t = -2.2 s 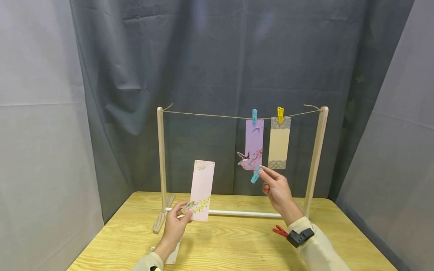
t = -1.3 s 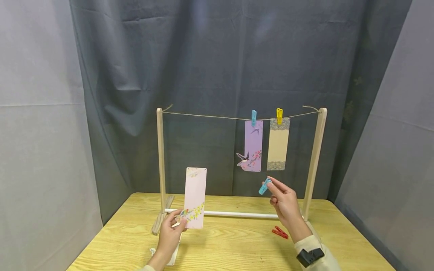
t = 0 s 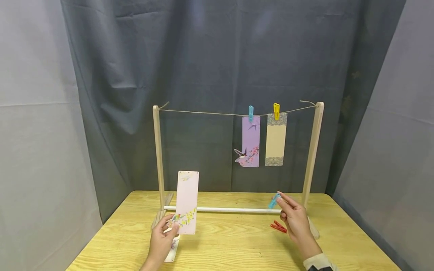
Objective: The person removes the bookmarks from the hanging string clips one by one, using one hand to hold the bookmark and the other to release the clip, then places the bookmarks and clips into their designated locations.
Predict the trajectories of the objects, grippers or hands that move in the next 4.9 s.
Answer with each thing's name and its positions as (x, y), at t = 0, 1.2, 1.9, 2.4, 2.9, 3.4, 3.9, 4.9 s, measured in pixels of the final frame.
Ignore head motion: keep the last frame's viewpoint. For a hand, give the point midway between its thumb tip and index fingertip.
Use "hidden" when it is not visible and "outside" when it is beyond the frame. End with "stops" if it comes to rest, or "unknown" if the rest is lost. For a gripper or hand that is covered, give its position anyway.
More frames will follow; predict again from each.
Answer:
pale pink bookmark with yellow flowers: (186, 202) (184, 208) (185, 208) (186, 212) (185, 215) (184, 217) (185, 218) (182, 226)
blue clothespin: (274, 201) (282, 207) (289, 216) (290, 217) (293, 221) stops
left hand: (185, 217) (181, 222) (182, 223) (182, 226) (180, 228) (178, 231) (179, 231) (176, 237)
right hand: (282, 193) (289, 199) (293, 205) (291, 211) (292, 215) stops

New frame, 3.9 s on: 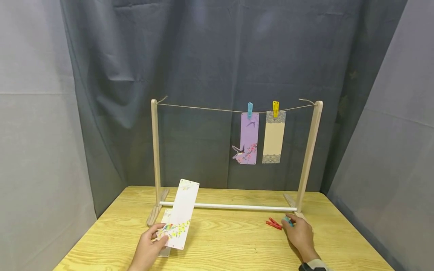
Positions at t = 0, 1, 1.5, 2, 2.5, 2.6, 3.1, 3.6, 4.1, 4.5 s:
pale pink bookmark with yellow flowers: (182, 215) (179, 222) (177, 225) (175, 224) (174, 227) (174, 228) (172, 232) stops
left hand: (176, 227) (172, 233) (170, 236) (170, 237) (170, 239) stops

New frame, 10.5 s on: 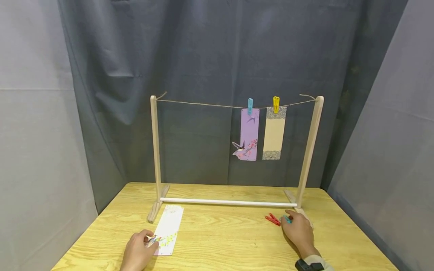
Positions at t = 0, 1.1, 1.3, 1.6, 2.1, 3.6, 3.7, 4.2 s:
left hand: (166, 236) (172, 227) (176, 222) (179, 218) (181, 200) (214, 162) (216, 161) (228, 154)
right hand: (288, 212) (286, 205) (285, 203) (284, 199) (285, 179) (275, 130) (273, 128) (263, 117)

